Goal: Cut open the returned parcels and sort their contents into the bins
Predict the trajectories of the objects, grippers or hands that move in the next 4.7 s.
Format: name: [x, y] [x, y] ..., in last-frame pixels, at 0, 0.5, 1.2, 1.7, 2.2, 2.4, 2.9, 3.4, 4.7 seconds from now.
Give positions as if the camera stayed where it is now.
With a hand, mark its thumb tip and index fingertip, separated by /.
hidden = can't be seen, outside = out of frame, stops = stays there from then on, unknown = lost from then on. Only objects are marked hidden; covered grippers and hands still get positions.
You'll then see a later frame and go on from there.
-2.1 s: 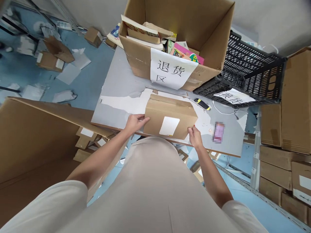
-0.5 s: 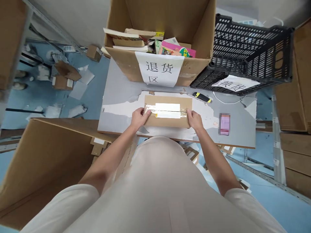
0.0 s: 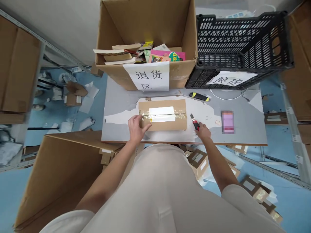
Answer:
red and black utility knife: [195, 123] [159, 114] [151, 114] [157, 114] [199, 114] [201, 117] [187, 115] [209, 119] [192, 131]
left hand: [150, 124]/[143, 115] [152, 129]/[153, 121] [151, 128]/[153, 120] [152, 129]/[154, 121] [152, 128]/[153, 121] [152, 128]/[153, 121] [152, 129]/[153, 121] [157, 130]/[152, 119] [145, 107]/[142, 100]
right hand: [195, 132]/[199, 124] [165, 118]/[159, 110] [158, 115]/[145, 113] [163, 115]/[150, 113] [209, 117]/[192, 114] [209, 119]/[192, 114] [195, 115]/[181, 113] [210, 121]/[206, 110] [192, 130]/[193, 127]

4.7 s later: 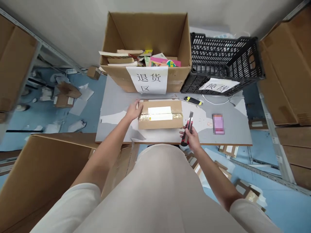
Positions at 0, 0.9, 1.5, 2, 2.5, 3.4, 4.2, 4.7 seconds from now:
small cardboard parcel box: [161, 115] [155, 115] [153, 115] [152, 117] [152, 117] [156, 120] [157, 123] [157, 123]
red and black utility knife: [188, 129] [172, 144] [181, 117] [183, 125] [186, 130] [183, 144] [194, 153] [183, 131]
left hand: [144, 106]/[142, 101] [144, 99]/[144, 92] [130, 119]/[131, 118] [145, 130]/[141, 112] [150, 130]/[145, 111] [150, 131]/[147, 113] [148, 136]/[140, 112] [137, 127]/[139, 123]
right hand: [188, 128]/[188, 126] [172, 139]/[174, 137] [177, 114]/[180, 113] [179, 124]/[183, 115] [180, 129]/[179, 118] [178, 142]/[181, 130] [187, 155]/[190, 149] [175, 132]/[180, 131]

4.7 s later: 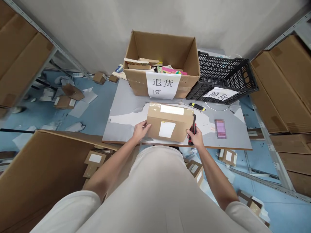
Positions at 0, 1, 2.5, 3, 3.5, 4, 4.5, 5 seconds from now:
small cardboard parcel box: [169, 122] [168, 122] [170, 115] stops
red and black utility knife: [192, 130] [194, 136] [166, 112] [165, 112] [194, 116] [209, 121] [199, 127] [201, 127]
right hand: [186, 130]/[190, 130] [188, 137]/[190, 132] [177, 116]/[166, 110] [174, 114]/[161, 112] [203, 119]/[190, 116] [222, 126]/[206, 120] [200, 127]/[200, 121] [201, 128]/[200, 121]

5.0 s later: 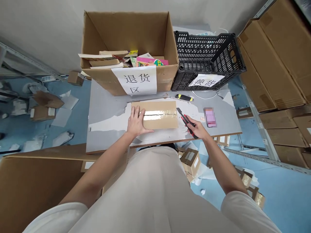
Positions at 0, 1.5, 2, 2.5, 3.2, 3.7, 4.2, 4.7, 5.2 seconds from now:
small cardboard parcel box: [154, 115] [153, 116] [156, 115] [158, 116] [158, 118] [149, 124] [149, 122] stops
red and black utility knife: [187, 123] [180, 116] [173, 93] [184, 109] [184, 131] [180, 120] [183, 131] stops
left hand: [153, 132]/[145, 110] [129, 111]/[131, 111] [142, 133]/[142, 135] [148, 136]/[143, 131] [142, 112]/[135, 106] [142, 131]/[141, 122] [156, 134]/[148, 119] unknown
right hand: [186, 125]/[185, 116] [182, 112]/[182, 113] [172, 89]/[173, 89] [183, 109]/[182, 108] [184, 128]/[184, 125] [179, 120]/[179, 116] [181, 130]/[182, 120] [182, 127]/[182, 118] [183, 130]/[180, 122]

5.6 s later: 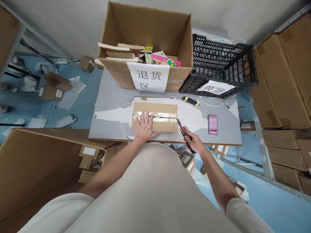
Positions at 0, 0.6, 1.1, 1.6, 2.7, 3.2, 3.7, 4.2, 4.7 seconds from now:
small cardboard parcel box: [155, 117] [155, 117] [155, 116] [155, 113] [158, 111] [159, 118] stops
red and black utility knife: [186, 136] [190, 131] [185, 137] stops
left hand: [160, 130]/[152, 114] [159, 132]/[153, 116] [154, 138]/[152, 126] [153, 142]/[152, 128] [136, 127]/[138, 106] [135, 125]/[140, 111] [155, 127]/[151, 124] [152, 134]/[135, 114] [152, 135]/[135, 115]
right hand: [183, 137]/[183, 127] [190, 134]/[193, 128] [173, 119]/[178, 105] [169, 95]/[171, 93] [176, 130]/[172, 127] [181, 137]/[172, 131] [167, 121]/[168, 119] [172, 129]/[183, 111] [154, 125]/[154, 116]

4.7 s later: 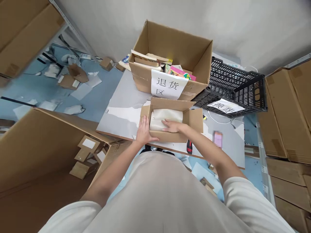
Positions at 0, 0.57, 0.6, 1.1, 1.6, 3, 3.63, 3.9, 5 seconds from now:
small cardboard parcel box: [169, 122] [169, 122] [169, 122] [170, 120] [171, 120] [170, 121] [175, 123] [178, 122] [187, 118]
white foam wrapping sheet: [165, 119] [164, 121] [165, 121] [165, 122] [165, 122] [162, 121] [168, 123] [175, 119] [165, 45]
left hand: [159, 139]/[147, 117] [158, 140]/[148, 119] [158, 140]/[148, 119] [159, 139]/[148, 118] [159, 139]/[148, 118] [157, 137]/[147, 117] [164, 130]/[157, 115] [165, 130]/[157, 114] [131, 122]/[137, 111]
right hand: [163, 130]/[163, 122] [168, 132]/[163, 126] [168, 132]/[163, 126] [169, 133]/[167, 126] [168, 133]/[166, 126] [156, 127]/[150, 128] [158, 121]/[157, 124] [171, 120]/[171, 123] [169, 121]/[174, 109]

